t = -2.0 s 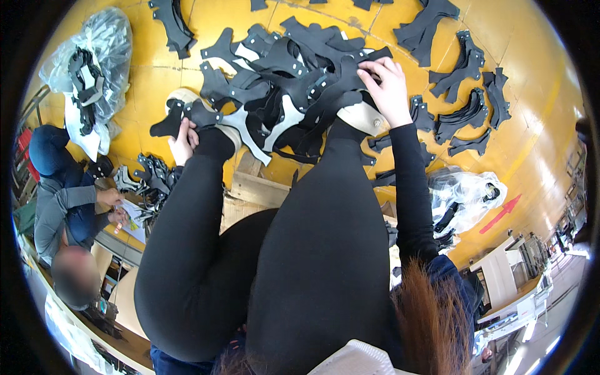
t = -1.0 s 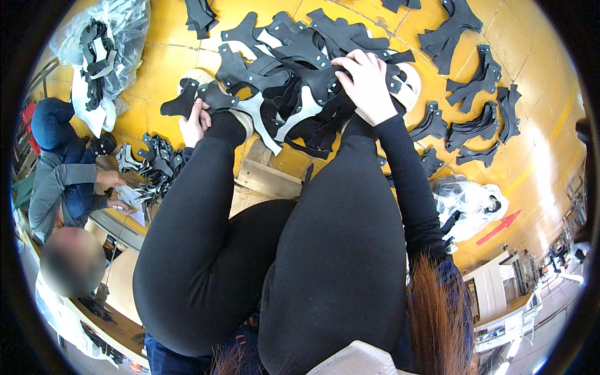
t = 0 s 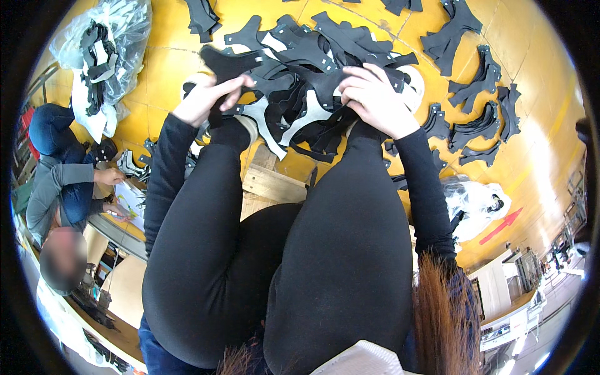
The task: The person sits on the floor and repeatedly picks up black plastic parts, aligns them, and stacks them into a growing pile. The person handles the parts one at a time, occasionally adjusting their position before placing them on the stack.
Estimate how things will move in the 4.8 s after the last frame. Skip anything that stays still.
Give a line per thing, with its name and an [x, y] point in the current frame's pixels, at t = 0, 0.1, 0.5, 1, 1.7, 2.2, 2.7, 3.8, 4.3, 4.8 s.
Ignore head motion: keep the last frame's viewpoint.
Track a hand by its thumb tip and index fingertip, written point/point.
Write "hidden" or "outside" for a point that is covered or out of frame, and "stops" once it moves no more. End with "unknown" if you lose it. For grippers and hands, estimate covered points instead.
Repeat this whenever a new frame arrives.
bunch of black cut pieces: [225, 67] [251, 56] [271, 56] [285, 61] [309, 61] [266, 44] [195, 45] [191, 37] [293, 52] [304, 60]
left hand: [240, 78]/[249, 88] [263, 74]/[270, 83] [281, 82]/[286, 87] [295, 91]/[303, 83] [326, 92]/[324, 82] [258, 28]/[284, 35] [167, 28]/[200, 10] [193, 18]/[203, 34] [307, 58]/[301, 76] [316, 72]/[296, 90]
right hand: [349, 100]/[346, 98] [348, 104]/[348, 104] [340, 105]/[336, 101] [336, 105]/[331, 99] [334, 82]/[341, 45] [358, 87]/[355, 71] [344, 80]/[347, 65] [342, 78]/[348, 69] [339, 77]/[344, 74] [328, 83]/[329, 73]

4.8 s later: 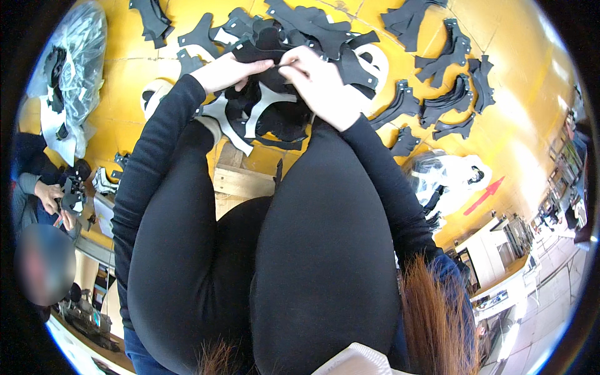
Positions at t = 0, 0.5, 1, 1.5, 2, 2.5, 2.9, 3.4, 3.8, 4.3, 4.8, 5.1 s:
bunch of black cut pieces: [258, 52] [210, 19] [186, 20] [200, 26] [181, 48] [176, 35] [175, 42] [157, 38] [163, 34] [176, 30] stops
black Y-shaped piece: [277, 77] [276, 43] [264, 38] [329, 49] [394, 109] [395, 99] stops
left hand: [271, 62]/[253, 83] [253, 40]/[250, 27] [242, 30]/[241, 2] [226, 39]/[263, 22] [165, 17]/[191, 10] [186, 22]/[203, 29] [186, 25]/[192, 39] [166, 18]/[172, 37] [175, 18]/[177, 41] [196, 23]/[192, 44] [202, 24]/[195, 46] [201, 24]/[198, 45]
right hand: [284, 72]/[284, 61] [326, 40]/[306, 34] [325, 42]/[303, 41] [357, 66]/[350, 54] [411, 120]/[407, 112] [410, 87]/[418, 78] [353, 42]/[351, 30] [324, 30]/[323, 22] [324, 66]/[326, 49] [313, 48]/[313, 41] [299, 50]/[299, 38] [300, 61]/[319, 53]

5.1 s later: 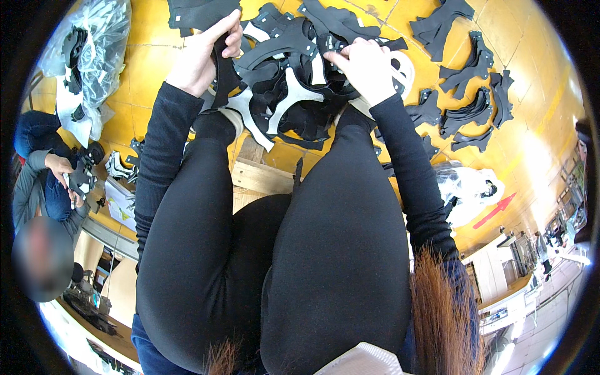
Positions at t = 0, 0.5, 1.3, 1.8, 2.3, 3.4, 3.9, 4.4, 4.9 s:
bunch of black cut pieces: [210, 17] [228, 19] [291, 45] [270, 31] [226, 37] [235, 27] [239, 28] stops
black Y-shaped piece: [339, 49] [334, 51] [323, 68] [307, 105] [423, 116] [426, 110] stops
narrow black curved piece: hidden hidden hidden hidden [343, 62] [343, 62] [344, 64] [490, 61] [515, 110]
left hand: [234, 15]/[229, 36] [254, 23]/[248, 41] [300, 70]/[304, 57] [294, 47]/[302, 66] [243, 46]/[242, 58] [256, 38]/[238, 63] [257, 39]/[239, 64] [254, 44]/[239, 63] [258, 44]/[240, 66]
right hand: [329, 62]/[347, 56] [333, 67]/[335, 51] [350, 86]/[354, 77] [319, 117]/[319, 107] [443, 133]/[444, 118] [348, 69]/[352, 57] [347, 76]/[350, 68] [496, 84]/[502, 80] [519, 133]/[519, 130]

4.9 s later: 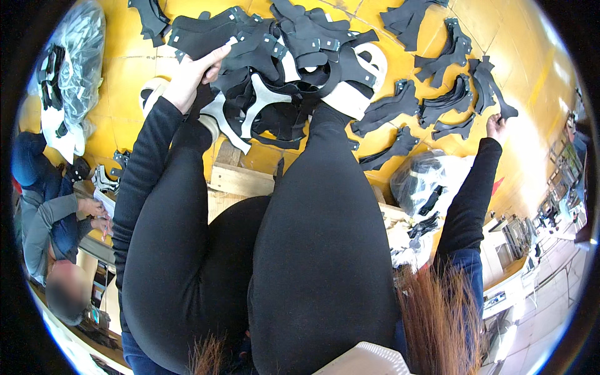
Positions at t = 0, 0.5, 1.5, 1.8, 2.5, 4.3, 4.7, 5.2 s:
bunch of black cut pieces: [206, 39] [207, 39] [239, 52] [236, 49] [229, 45] [168, 35] [177, 29] [193, 26]
narrow black curved piece: [497, 96] [481, 83] stops
black forked piece: hidden [310, 44] [292, 62] [298, 62] [296, 59] [254, 55] stops
black piece with white underside: [262, 97] [262, 97] [262, 97] [262, 97] [262, 97] [302, 50] [325, 40] [306, 59]
left hand: [225, 49]/[209, 72] [226, 49]/[210, 72] [253, 72]/[257, 70] [250, 69]/[254, 67] [246, 63]/[250, 61] [186, 22]/[182, 45] [200, 24]/[194, 45] [218, 28]/[209, 48]
right hand: [503, 118]/[503, 115] [466, 82]/[472, 75] [315, 60]/[311, 50] [323, 60]/[322, 51] [319, 67]/[323, 60] [309, 58]/[315, 56] [345, 47]/[336, 39] [272, 117]/[269, 109]

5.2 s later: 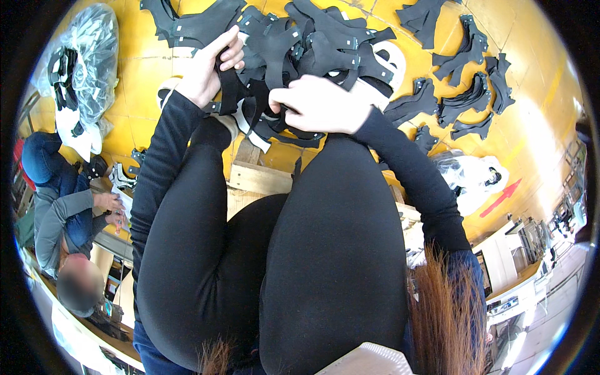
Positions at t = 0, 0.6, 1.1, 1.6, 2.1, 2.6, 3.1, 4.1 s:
black piece with white underside: [328, 56] [328, 56] [328, 56] [328, 56] [328, 56] [323, 56] [284, 113] [286, 76]
right hand: [291, 116]/[288, 108] [293, 62]/[290, 55] [298, 51]/[291, 36] [354, 18]/[353, 9] [365, 38]/[359, 31] [342, 48]/[346, 37] [307, 125]/[300, 117] [319, 58]/[322, 49]

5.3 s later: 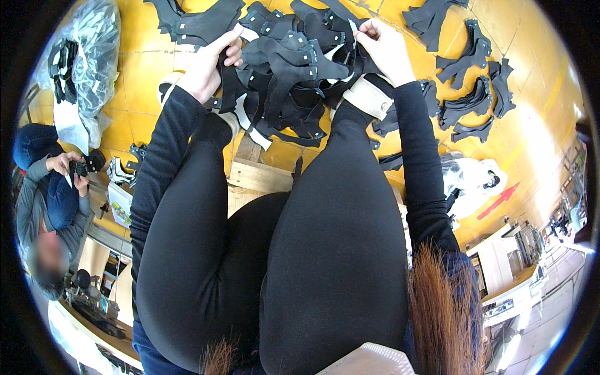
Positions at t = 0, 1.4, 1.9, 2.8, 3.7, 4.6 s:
bunch of black cut pieces: [210, 23] [164, 82] [219, 16] [261, 75] [163, 198] [147, 266]
black curved piece: [354, 47] [488, 81] [425, 125] hidden hidden hidden
left hand: [238, 29]/[227, 49] [186, 94]/[178, 105] [244, 28]/[227, 53] [275, 64]/[278, 83] [223, 252]/[269, 213] outside/[256, 307]
right hand: [358, 34]/[363, 32] [484, 97]/[488, 91] [442, 134]/[443, 127] [534, 351]/[515, 371] [350, 31]/[354, 19] [354, 38]/[345, 35]

